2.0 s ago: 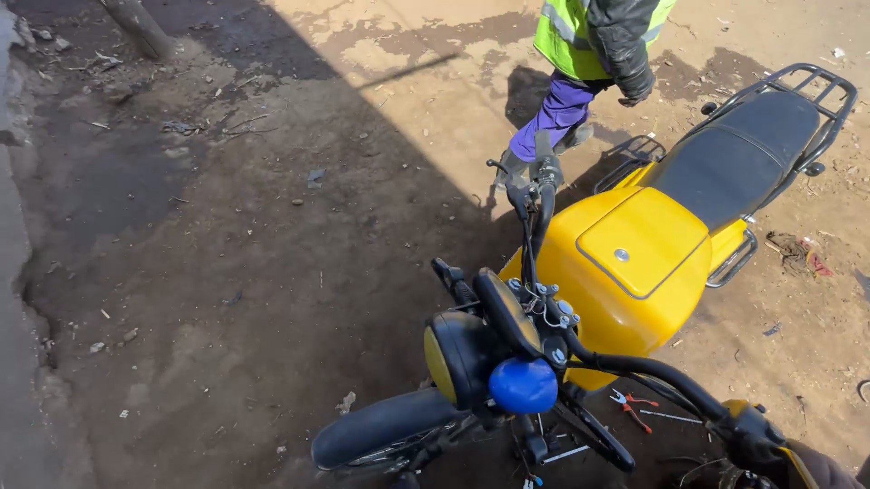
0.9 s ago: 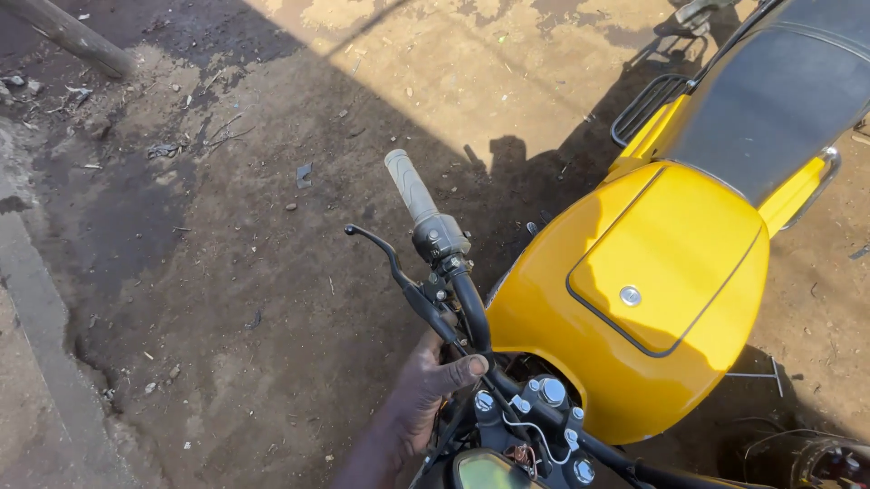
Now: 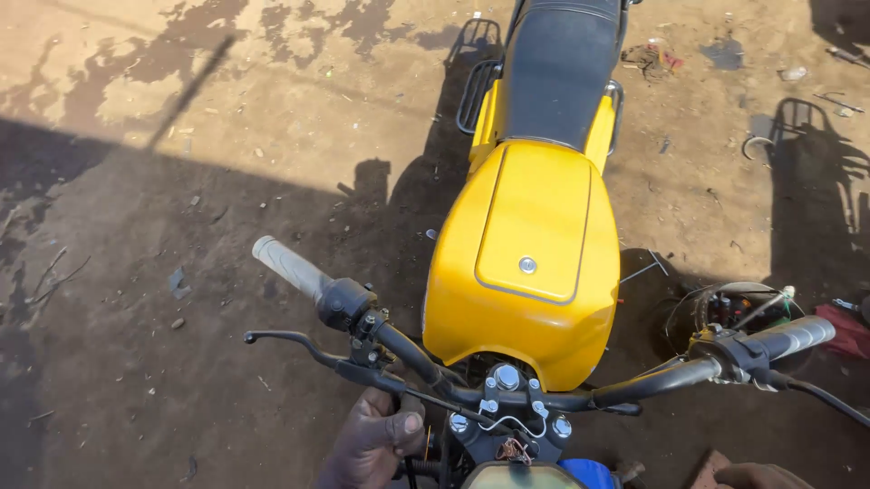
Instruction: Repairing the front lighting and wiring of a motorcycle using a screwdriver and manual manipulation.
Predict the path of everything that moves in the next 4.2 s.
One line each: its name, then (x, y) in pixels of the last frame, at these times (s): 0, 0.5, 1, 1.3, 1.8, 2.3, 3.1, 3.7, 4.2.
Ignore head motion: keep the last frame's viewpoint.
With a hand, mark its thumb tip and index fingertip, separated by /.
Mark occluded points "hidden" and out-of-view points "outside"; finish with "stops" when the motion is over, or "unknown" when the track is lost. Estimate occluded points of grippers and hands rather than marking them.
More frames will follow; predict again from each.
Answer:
black zip tie: hidden hidden hidden (355, 478) (352, 477) (499, 304) (462, 301) (436, 313) (437, 310)
left hand: (417, 414)/(423, 368) (392, 419)/(408, 386) (398, 403)/(401, 391) (384, 394)/(402, 389) (383, 432)/(392, 442) (394, 379)/(400, 372) (412, 370)/(421, 361) (412, 368)/(408, 362) (423, 370)/(417, 365)

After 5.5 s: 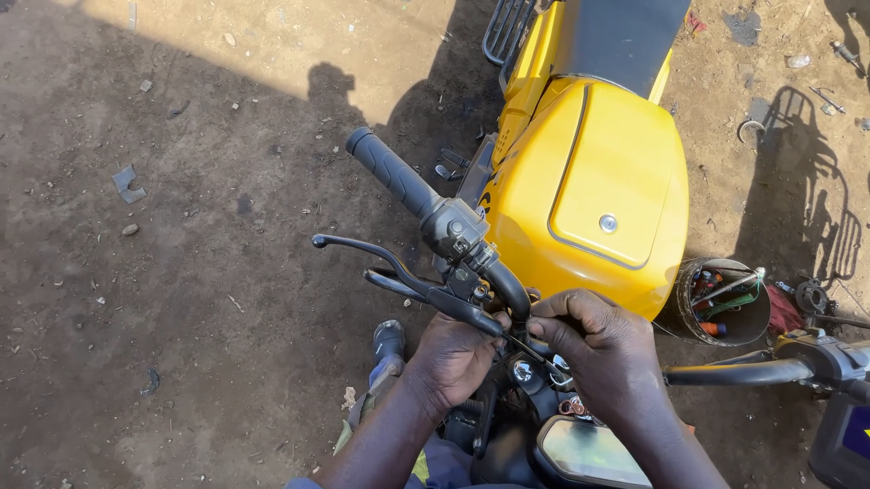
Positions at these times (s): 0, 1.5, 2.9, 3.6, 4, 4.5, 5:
black zip tie: (525, 315) (539, 295) (537, 297) (542, 290) (538, 290) (533, 297) (526, 334)
left hand: (504, 320)/(508, 310) (508, 320)/(528, 306) (500, 322)/(501, 312) (500, 323)/(492, 313) (503, 319)/(502, 308) (507, 320)/(516, 305) (500, 308)/(502, 289)
right hand: (533, 326)/(534, 320) (553, 313)/(557, 319) (546, 304)/(544, 276) (558, 273)/(554, 265) (569, 271)/(559, 265) (576, 308)/(566, 303) (546, 402)/(537, 383)

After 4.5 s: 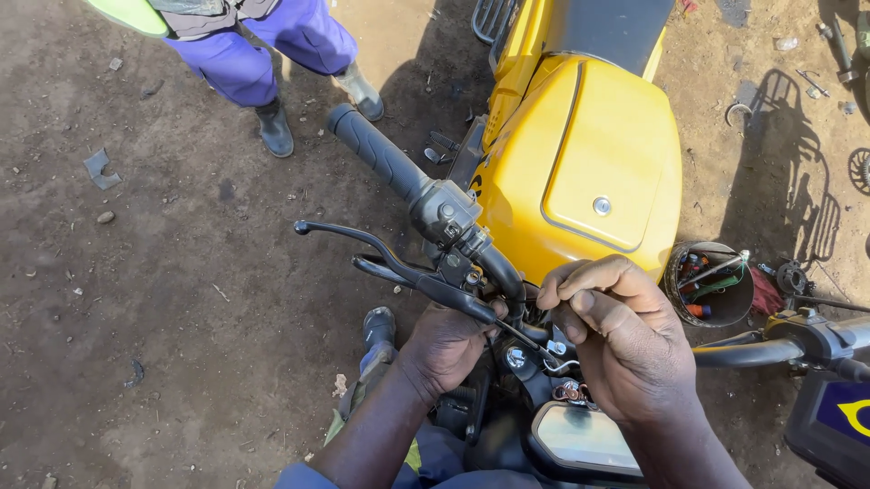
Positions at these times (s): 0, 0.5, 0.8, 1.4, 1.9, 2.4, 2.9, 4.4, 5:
black zip tie: (533, 288) (526, 327) (531, 302) (536, 285) (530, 279) (534, 284) (534, 288) (541, 301) hidden
left hand: (504, 312)/(514, 296) (497, 298)/(499, 279) (496, 300)/(491, 284) (493, 294)/(487, 279) (497, 290)/(490, 276) (506, 316)/(499, 302) (506, 318)/(507, 294) (513, 321)/(507, 282) (505, 317)/(501, 289)
right hand: (581, 300)/(570, 296) (552, 402)/(541, 381) (549, 355)/(550, 310) (578, 246)/(566, 238) (568, 216)/(556, 210) (578, 232)/(564, 222) (595, 250)/(580, 237) (576, 283)/(585, 295) (522, 301)/(524, 297)

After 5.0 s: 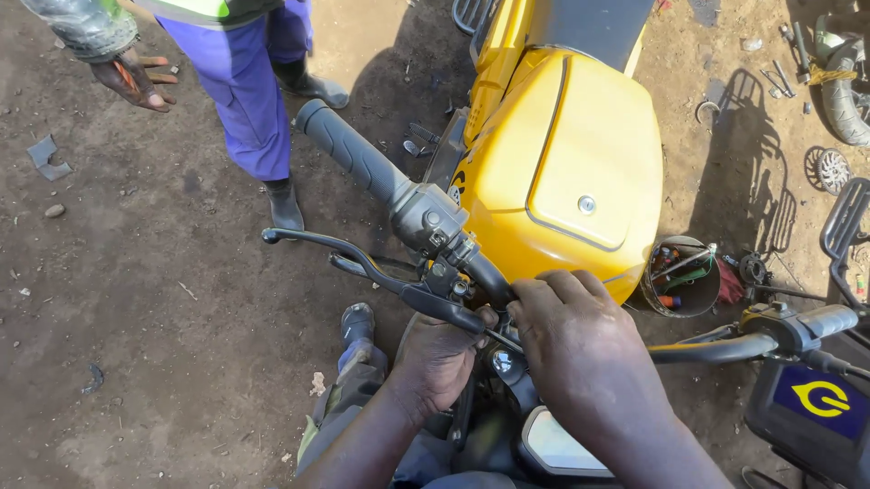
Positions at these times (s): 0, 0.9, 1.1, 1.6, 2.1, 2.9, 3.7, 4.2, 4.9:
black zip tie: hidden hidden hidden hidden hidden hidden hidden (382, 308) (439, 314)
left hand: (496, 324)/(490, 295) (495, 320)/(484, 312) (496, 321)/(483, 317) (505, 332)/(490, 331) (502, 329)/(489, 326) (494, 328)/(480, 324) (424, 297)/(426, 303) (385, 303)/(392, 297) (463, 314)/(474, 298)
right hand: (514, 310)/(516, 305) (512, 313)/(545, 317) (512, 314)/(538, 317) (510, 312)/(549, 328) (521, 309)/(539, 314) (519, 302)/(508, 293) (487, 403)/(484, 393) (525, 327)/(511, 310) (512, 313)/(527, 305)

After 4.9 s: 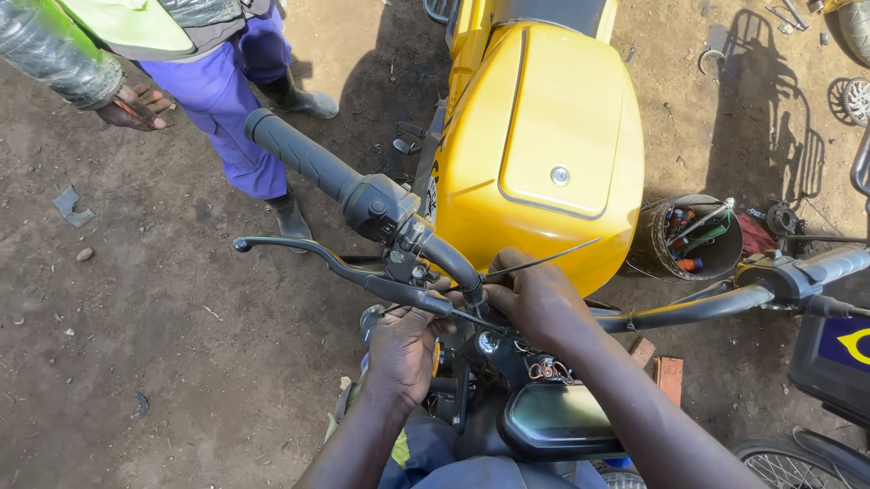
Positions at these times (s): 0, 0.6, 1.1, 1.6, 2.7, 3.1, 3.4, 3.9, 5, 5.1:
black zip tie: (415, 303) (467, 313) (487, 318) (487, 313) (487, 306) stops
left hand: (438, 300)/(449, 283) (448, 321)/(453, 301) (461, 355)/(478, 341) (479, 357)/(484, 344) (456, 344)/(459, 324) (469, 337)/(482, 328) (473, 330)/(481, 319) (482, 314)/(468, 303) (486, 303)/(471, 280) (489, 302)/(470, 278)
right hand: (486, 292)/(501, 283) (514, 306)/(519, 309) (517, 309)/(504, 299) (507, 307)/(496, 297) (513, 299)/(499, 289) (530, 323)/(493, 301) (512, 303)/(504, 306) (504, 304)/(495, 300) (494, 297)/(474, 294) (497, 294)/(475, 289)

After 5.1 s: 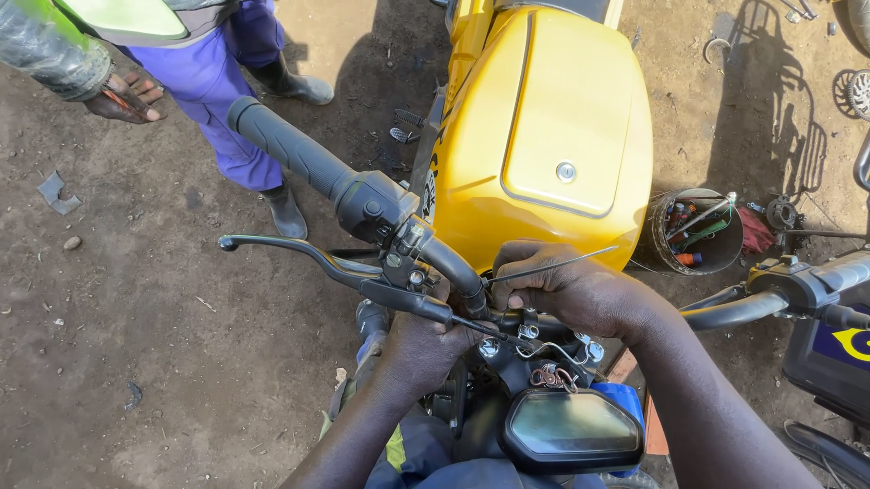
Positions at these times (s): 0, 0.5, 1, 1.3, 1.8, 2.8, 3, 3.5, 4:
black zip tie: (487, 312) (492, 317) (506, 316) (504, 317) (513, 317) (522, 326) (530, 336) (524, 331) (500, 326)
left hand: (494, 309)/(475, 283) (498, 320)/(483, 294) (503, 310)/(484, 292) (502, 308)/(477, 300) (506, 318)/(487, 293) (509, 325)/(503, 302) (511, 331)/(507, 313) (480, 325)/(494, 301) (487, 334)/(489, 299)
right hand: (503, 300)/(479, 295) (500, 304)/(496, 317) (513, 322)/(493, 311) (515, 313)/(523, 310) (540, 331)/(554, 338) (554, 337)/(568, 347) (570, 349)/(577, 359) (560, 343)/(575, 356) (537, 327)/(547, 341)

